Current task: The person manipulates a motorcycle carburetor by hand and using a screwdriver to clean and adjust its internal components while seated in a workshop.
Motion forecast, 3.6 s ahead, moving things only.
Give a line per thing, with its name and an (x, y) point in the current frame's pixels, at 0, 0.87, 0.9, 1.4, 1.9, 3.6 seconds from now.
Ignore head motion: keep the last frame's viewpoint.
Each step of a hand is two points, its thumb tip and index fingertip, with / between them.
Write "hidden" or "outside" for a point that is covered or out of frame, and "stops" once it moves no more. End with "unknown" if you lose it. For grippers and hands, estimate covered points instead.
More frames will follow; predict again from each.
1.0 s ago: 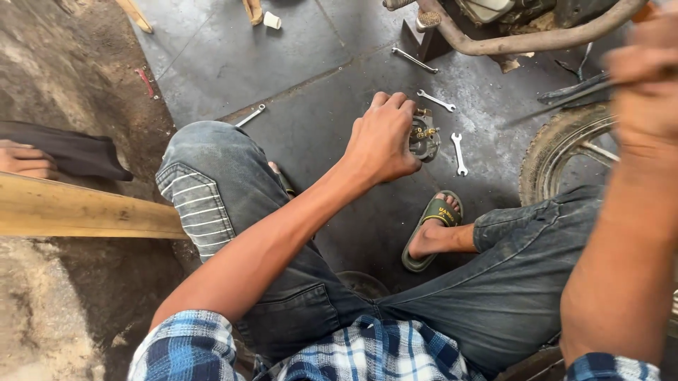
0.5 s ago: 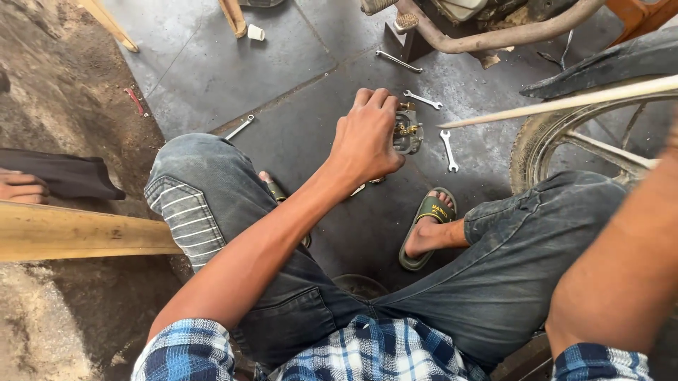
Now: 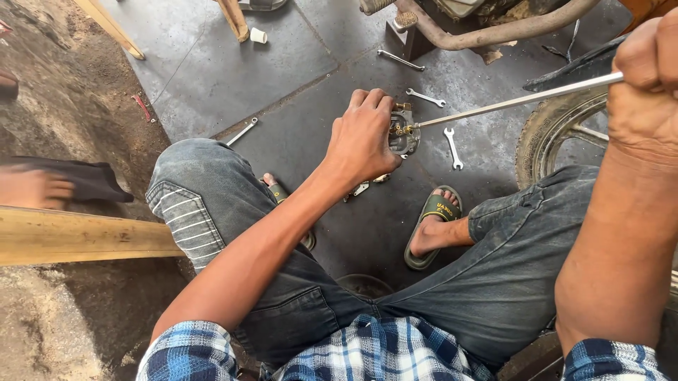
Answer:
metal carburetor with brass jets: (400, 131) (403, 148) (403, 149) (401, 152) (401, 149) (394, 146)
left hand: (390, 152)/(387, 112) (390, 164)/(396, 124) (390, 164)/(397, 124) (388, 168)/(395, 131) (387, 166)/(393, 127) (385, 169)/(382, 127)

